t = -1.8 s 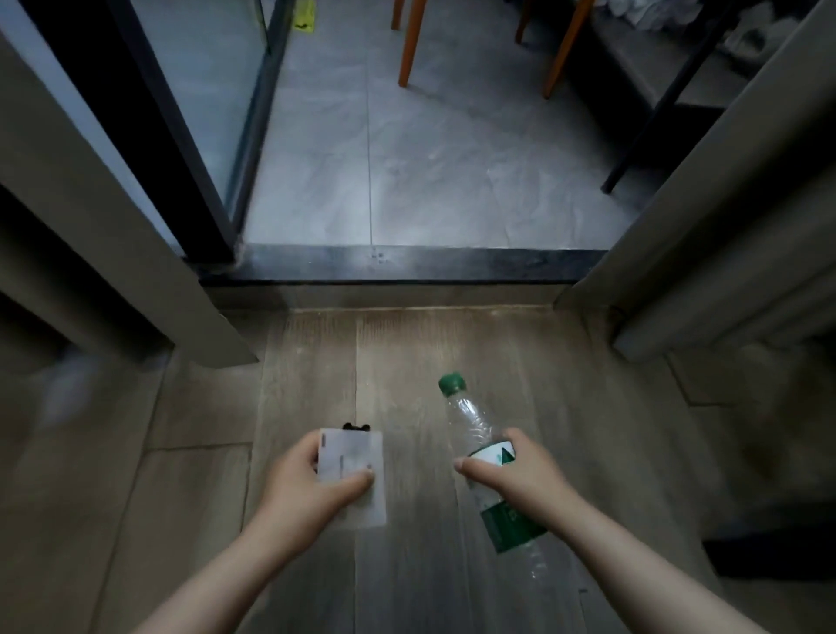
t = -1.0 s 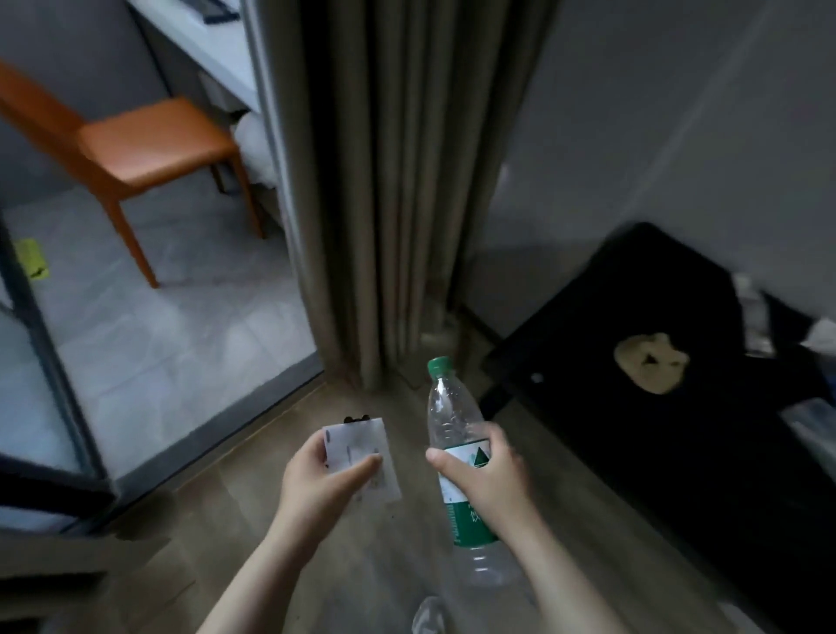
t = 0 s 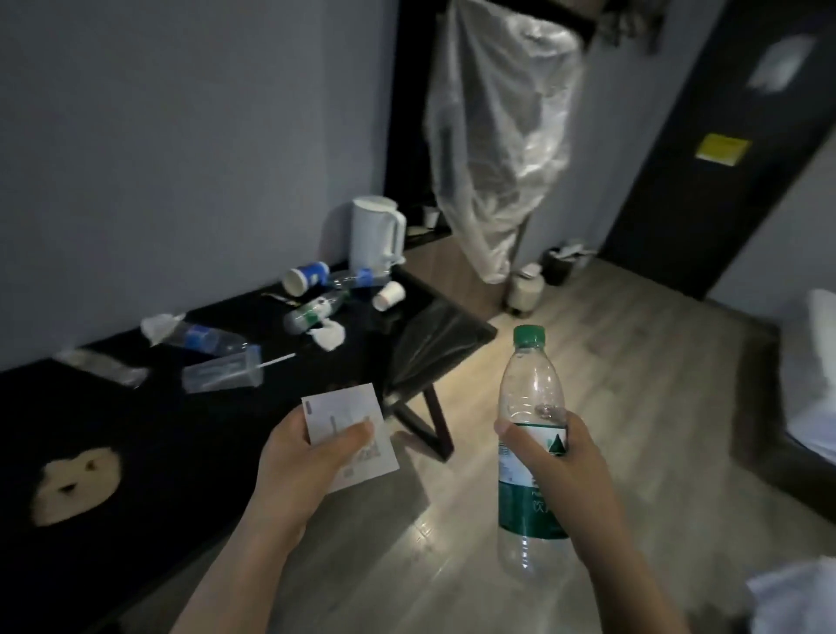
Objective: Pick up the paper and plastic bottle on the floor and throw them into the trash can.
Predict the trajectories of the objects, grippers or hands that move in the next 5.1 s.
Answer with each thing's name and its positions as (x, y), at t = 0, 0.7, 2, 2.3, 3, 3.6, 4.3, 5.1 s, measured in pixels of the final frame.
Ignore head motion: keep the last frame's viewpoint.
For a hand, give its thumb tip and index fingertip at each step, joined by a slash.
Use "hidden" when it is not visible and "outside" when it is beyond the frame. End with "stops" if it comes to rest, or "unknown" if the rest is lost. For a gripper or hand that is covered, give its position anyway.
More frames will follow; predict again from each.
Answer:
white paper packet: (350, 435) (706, 378) (740, 246) (730, 238) (690, 206) (689, 193) (651, 183) (621, 186)
clear bottle with green cap and label: (533, 455) outside (828, 262) (802, 247) (745, 212) (740, 191) (695, 178) (659, 182)
left hand: (369, 428)/(355, 410) (734, 375)/(720, 360) (758, 244)/(745, 239) (742, 237)/(736, 231) (698, 204)/(694, 200) (695, 191)/(693, 187) (656, 182)/(653, 179) (624, 184)/(620, 184)
right hand: (503, 421)/(530, 408) outside (815, 250)/(830, 252) (791, 237)/(801, 239) (737, 205)/(744, 208) (733, 185)/(738, 187) (689, 174)/(693, 175) (653, 176)/(655, 180)

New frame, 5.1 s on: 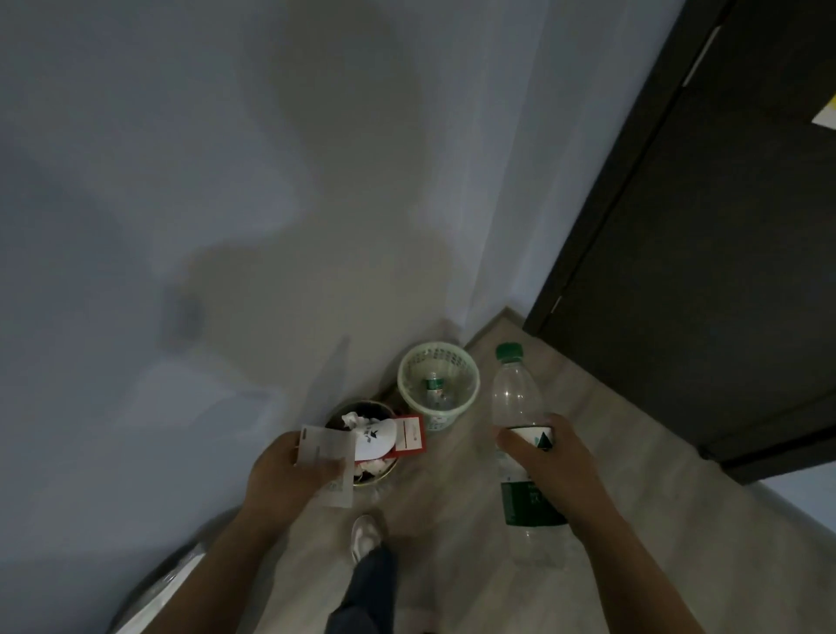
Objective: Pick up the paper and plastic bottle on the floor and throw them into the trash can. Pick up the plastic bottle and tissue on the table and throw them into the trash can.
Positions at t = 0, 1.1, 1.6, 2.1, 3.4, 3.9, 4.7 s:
white paper packet: (325, 465) (361, 392) (374, 400) (373, 394) hidden hidden hidden
clear bottle with green cap and label: (526, 455) (452, 384) (455, 396) (428, 368) hidden hidden hidden
left hand: (339, 458)/(324, 444) (366, 398)/(354, 390) (366, 409)/(358, 402) (375, 403)/(370, 397) (244, 94)/(231, 63) unknown
right hand: (495, 427)/(519, 417) (434, 374)/(453, 374) (437, 387)/(457, 387) (437, 373)/(458, 370) (314, 79)/(285, 40) unknown

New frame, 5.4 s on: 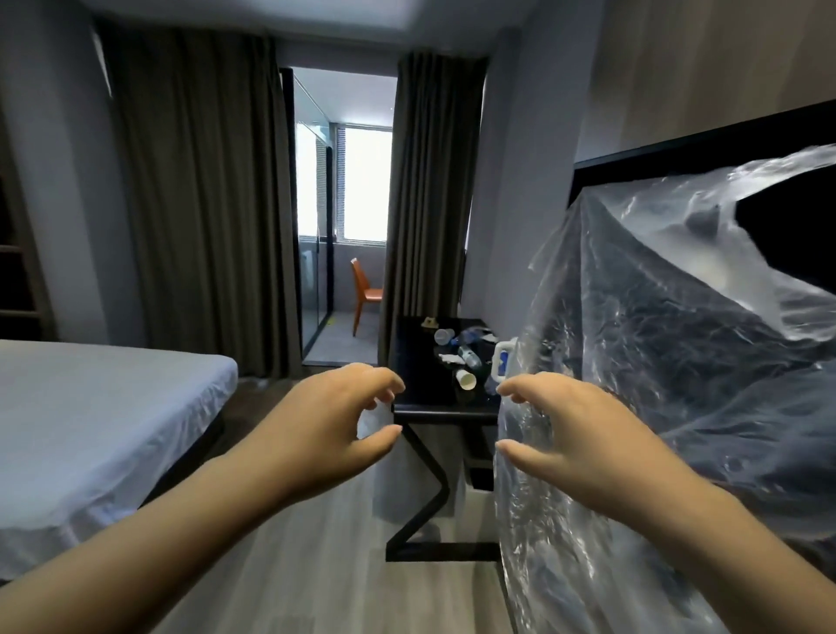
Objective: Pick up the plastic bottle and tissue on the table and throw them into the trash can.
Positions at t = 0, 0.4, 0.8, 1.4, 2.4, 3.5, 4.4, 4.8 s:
left hand: (408, 426)/(413, 386) (348, 330)/(355, 310) (363, 311)/(368, 298) (383, 303)/(386, 294) (392, 304)/(398, 301) (431, 309)/(438, 308) (431, 324)/(438, 325) (446, 330)/(453, 331)
right hand: (493, 437)/(485, 379) (393, 339)/(395, 310) (392, 316)/(394, 296) (409, 306)/(414, 294) (420, 317)/(430, 313) (435, 324)/(448, 326) (444, 359)/(449, 361) (455, 355)/(462, 354)

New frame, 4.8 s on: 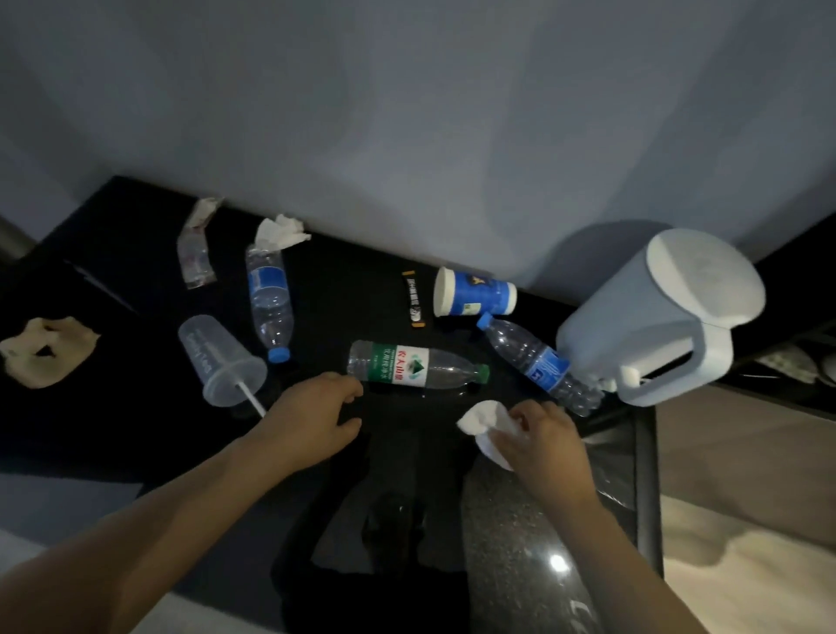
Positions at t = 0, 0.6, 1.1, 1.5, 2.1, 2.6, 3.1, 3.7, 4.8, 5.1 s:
clear bottle with green cap and label: (415, 366) (420, 364) (416, 411) (382, 407) (507, 598) hidden hidden hidden hidden outside
crumpled white tissue: (489, 429) (515, 467) (534, 462) (511, 468) outside hidden hidden hidden hidden hidden
white paper cup with red band: (535, 444) (521, 441) (552, 432) hidden hidden hidden hidden hidden hidden hidden
left hand: (367, 417)/(372, 386) (420, 391)/(422, 340) (431, 434)/(407, 406) (403, 431)/(382, 396) outside/(521, 585) unknown
right hand: (496, 450)/(509, 425) (513, 463)/(523, 419) (524, 445)/(544, 446) (507, 444)/(522, 442) outside unknown

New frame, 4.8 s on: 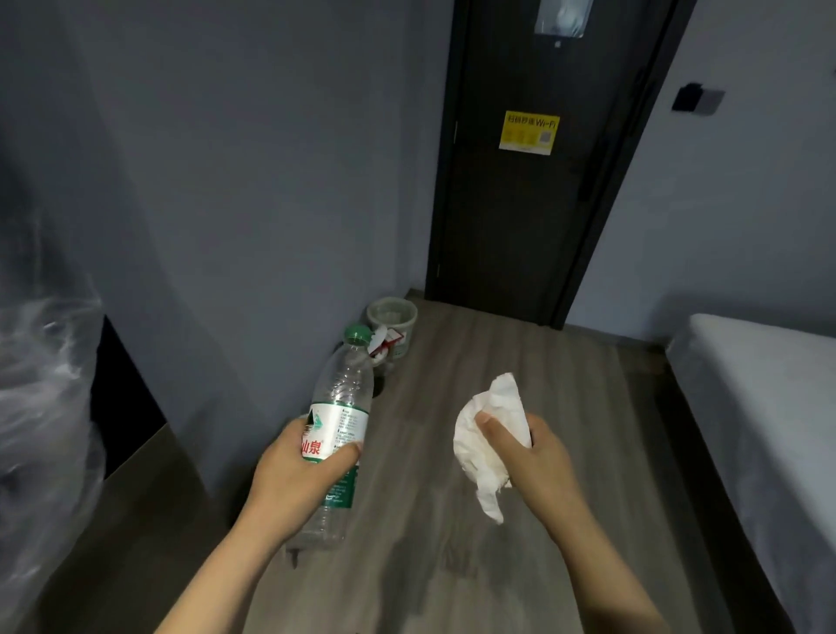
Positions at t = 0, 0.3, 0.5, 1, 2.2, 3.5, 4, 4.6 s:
clear bottle with green cap and label: (333, 438) (321, 335) (323, 318) (350, 268) (353, 247) (353, 337) (350, 357) (348, 340)
crumpled white tissue: (489, 442) (440, 334) (426, 311) (431, 262) (405, 242) (360, 316) (357, 344) (352, 335)
white paper cup with red band: hidden hidden (444, 287) (444, 244) (410, 228) (352, 318) (351, 346) (352, 337)
left hand: (357, 443)/(338, 435) (334, 324)/(319, 319) (334, 305)/(322, 301) (365, 253)/(354, 249) (363, 231)/(354, 230) (360, 319)/(348, 324) (357, 340)/(345, 345) (356, 325)/(344, 329)
right hand: (484, 418)/(475, 441) (433, 317)/(433, 334) (419, 295)/(428, 303) (427, 247)/(431, 260) (398, 236)/(406, 240) (355, 310)/(361, 311) (352, 338)/(363, 342) (364, 327)/(365, 328)

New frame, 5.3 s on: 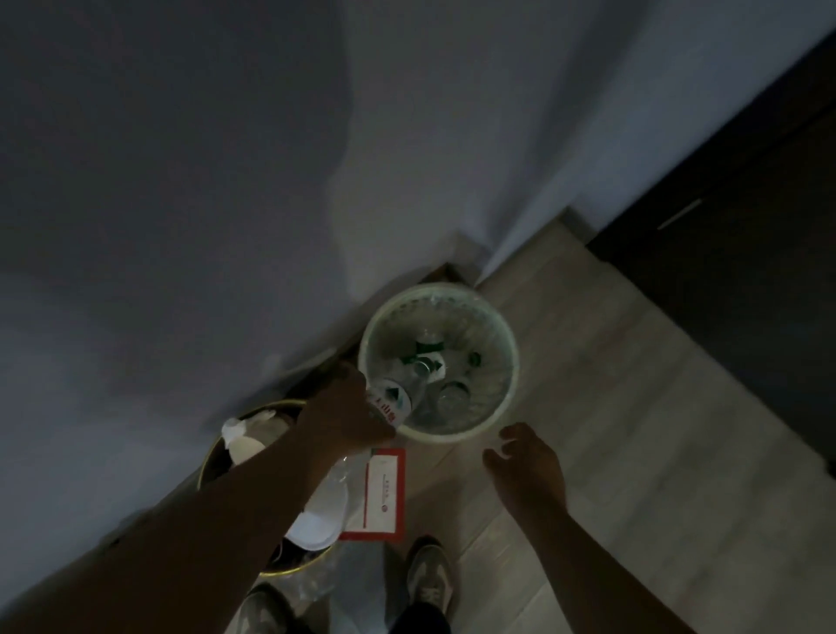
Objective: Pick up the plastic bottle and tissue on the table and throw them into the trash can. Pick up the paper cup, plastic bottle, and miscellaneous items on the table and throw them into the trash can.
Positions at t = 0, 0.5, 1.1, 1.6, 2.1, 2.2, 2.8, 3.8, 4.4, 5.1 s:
clear bottle with green cap and label: (389, 401) (442, 376) (442, 376) hidden hidden hidden hidden hidden hidden hidden
left hand: (398, 426)/(369, 390) (425, 446)/(414, 405) unknown
right hand: (488, 453)/(499, 433) (548, 474)/(558, 445) unknown

